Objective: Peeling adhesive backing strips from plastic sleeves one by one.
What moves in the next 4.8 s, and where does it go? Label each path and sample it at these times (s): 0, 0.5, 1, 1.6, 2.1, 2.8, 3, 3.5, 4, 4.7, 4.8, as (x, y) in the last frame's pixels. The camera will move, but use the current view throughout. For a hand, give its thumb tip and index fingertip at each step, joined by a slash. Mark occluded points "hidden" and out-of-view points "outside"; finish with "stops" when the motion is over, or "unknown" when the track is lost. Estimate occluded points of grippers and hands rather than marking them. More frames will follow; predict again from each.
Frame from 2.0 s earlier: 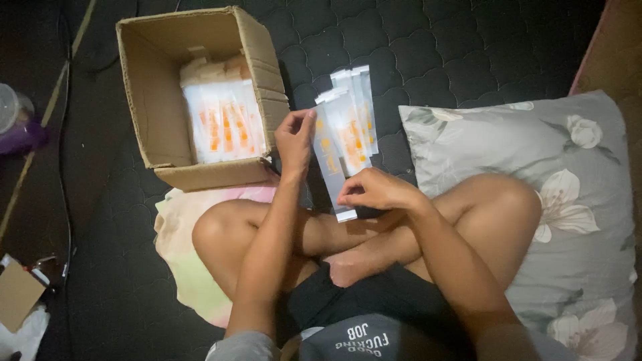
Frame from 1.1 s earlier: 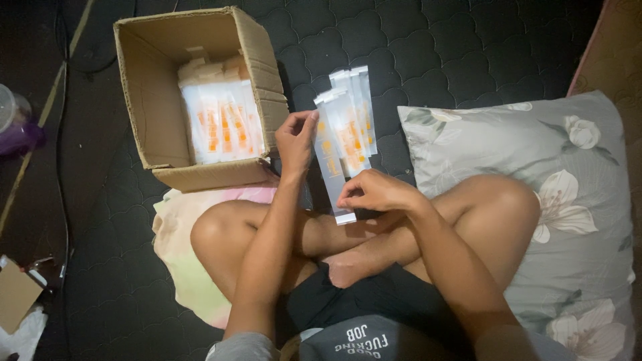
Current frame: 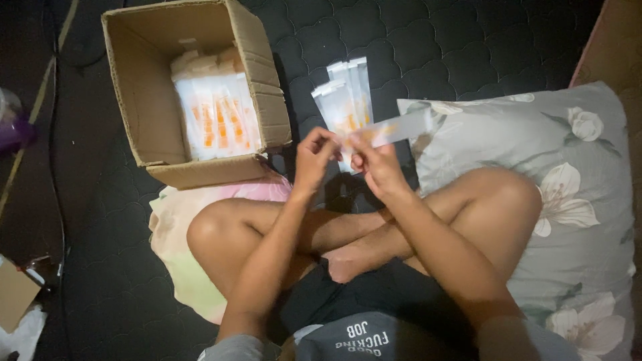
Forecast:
clear plastic sleeve with orange print: (386, 131) (352, 113) (357, 111) (357, 115) (366, 112) (355, 161) (348, 159) (330, 142) (329, 144) (328, 144) (325, 140)
left hand: (338, 141)/(339, 140) (290, 120)/(289, 121) (294, 116)/(292, 115) (296, 119)/(295, 117) (301, 122)/(303, 120) (338, 131)/(340, 130) (333, 121)/(333, 124) (309, 100)/(311, 105) (309, 101)/(311, 104) (309, 101)/(310, 104) (304, 100)/(306, 100)
right hand: (351, 137)/(355, 140) (402, 107)/(406, 108) (406, 108)/(410, 107) (397, 114)/(398, 117) (406, 106)/(406, 105) (350, 141)/(353, 125) (349, 146)/(350, 132) (346, 189)/(344, 172) (340, 198)/(335, 185) stops

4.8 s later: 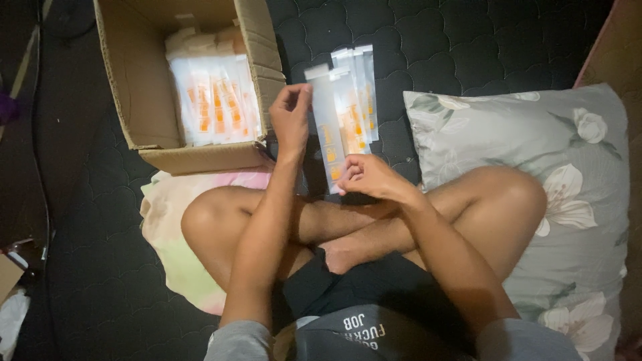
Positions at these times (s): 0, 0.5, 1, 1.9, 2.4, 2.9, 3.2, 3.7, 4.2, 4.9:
clear plastic sleeve with orange print: (328, 129) (342, 99) (376, 125) (343, 105) (347, 104) (347, 103) (347, 104) (369, 112) (362, 152) (346, 130)
left hand: (307, 87)/(309, 87) (297, 94)/(293, 88) (347, 126)/(349, 126) (291, 102)/(291, 99) (293, 102)/(294, 99) (295, 102)/(294, 97) (294, 102)/(294, 98) (317, 127)/(316, 124) (353, 125)/(351, 123) (323, 80)/(321, 84)
right hand: (342, 187)/(339, 177) (396, 116)/(391, 120) (350, 129)/(355, 131) (403, 102)/(407, 102) (407, 103)/(411, 103) (408, 100)/(412, 101) (408, 101)/(413, 101) (426, 91)/(429, 92) (354, 124)/(356, 115) (351, 150)/(351, 132)

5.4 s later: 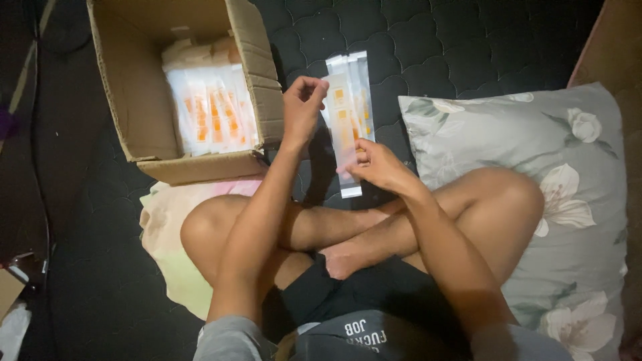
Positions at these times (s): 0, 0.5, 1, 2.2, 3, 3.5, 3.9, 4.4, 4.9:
clear plastic sleeve with orange print: (343, 135) (342, 138) (337, 136) (374, 127) (333, 111) (334, 113) (336, 118) (343, 130) (341, 126)
left hand: (326, 82)/(325, 85) (323, 87)/(322, 88) (317, 85)/(316, 86) (351, 113)/(363, 100) (317, 74)/(319, 77) (318, 77)/(322, 78) (323, 82)/(324, 84) (331, 106)/(333, 107) (324, 110)/(313, 85)
right hand: (346, 171)/(344, 155) (344, 171)/(349, 166) (347, 171)/(350, 169) (389, 112)/(369, 114) (345, 172)/(343, 182) (347, 171)/(344, 183) (344, 171)/(343, 182) (338, 175)/(352, 172) (342, 168)/(352, 149)

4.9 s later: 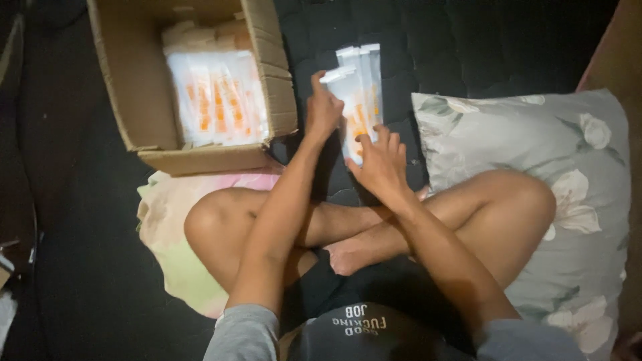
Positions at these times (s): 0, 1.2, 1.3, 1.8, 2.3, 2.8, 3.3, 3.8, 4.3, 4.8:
clear plastic sleeve with orange print: hidden (222, 93) (222, 93) (194, 84) (343, 120) (378, 143) (382, 122) (359, 112) (363, 112) (365, 115)
left hand: (333, 101)/(322, 74) (235, 124)/(221, 121) (233, 125)/(224, 122) (198, 88)/(203, 77) (288, 122)/(293, 110) (350, 149)/(353, 133) (319, 125)/(320, 119) (295, 117)/(294, 112) (298, 117)/(298, 110) (299, 117)/(300, 111)
right hand: (350, 161)/(361, 142) (247, 126)/(248, 123) (249, 121)/(248, 122) (223, 95)/(223, 84) (388, 118)/(391, 116) (357, 140)/(361, 138) (390, 118)/(392, 115) (416, 106)/(417, 103) (422, 104)/(423, 102) (424, 104)/(426, 100)

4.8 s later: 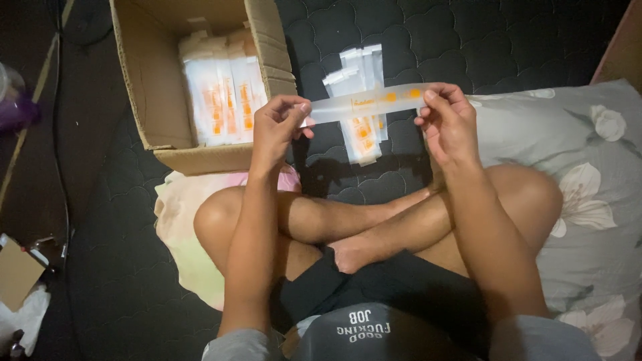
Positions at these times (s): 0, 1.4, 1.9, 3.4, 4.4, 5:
clear plastic sleeve with orange print: (369, 103) (384, 150) (369, 144) (342, 141) (396, 106) (394, 128)
left hand: (307, 105)/(308, 100) (373, 138)/(374, 130) (358, 121)/(357, 117) (327, 92)/(325, 90) (340, 121)/(339, 119) (344, 127)/(346, 124)
right hand: (428, 92)/(430, 88) (385, 124)/(387, 110) (367, 140)/(373, 104) (348, 184)/(343, 149) (400, 123)/(401, 114) (369, 125)/(374, 124)

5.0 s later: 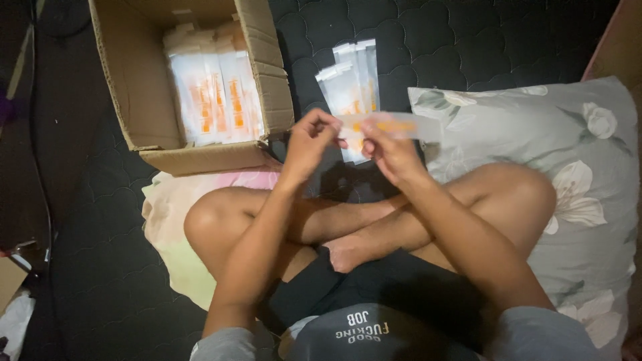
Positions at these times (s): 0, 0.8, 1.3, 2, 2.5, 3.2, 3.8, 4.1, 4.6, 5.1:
clear plastic sleeve with orange print: (389, 127) (361, 103) (364, 104) (364, 103) (399, 106) (362, 143) (331, 114) (331, 118) (342, 127) (342, 128)
left hand: (338, 126)/(341, 123) (290, 108)/(291, 105) (291, 107)/(294, 101) (293, 105)/(296, 101) (353, 153)/(356, 133) (354, 121)/(355, 120) (316, 79)/(317, 77) (316, 81)/(316, 80) (331, 89)/(330, 85) (329, 91)/(329, 87)
right hand: (364, 124)/(368, 123) (398, 102)/(403, 102) (407, 101)/(408, 98) (408, 102)/(410, 97) (421, 92)/(428, 89) (360, 130)/(367, 110) (347, 180)/(346, 162) (350, 184)/(346, 166) (353, 191)/(350, 182) (356, 194)/(355, 186)

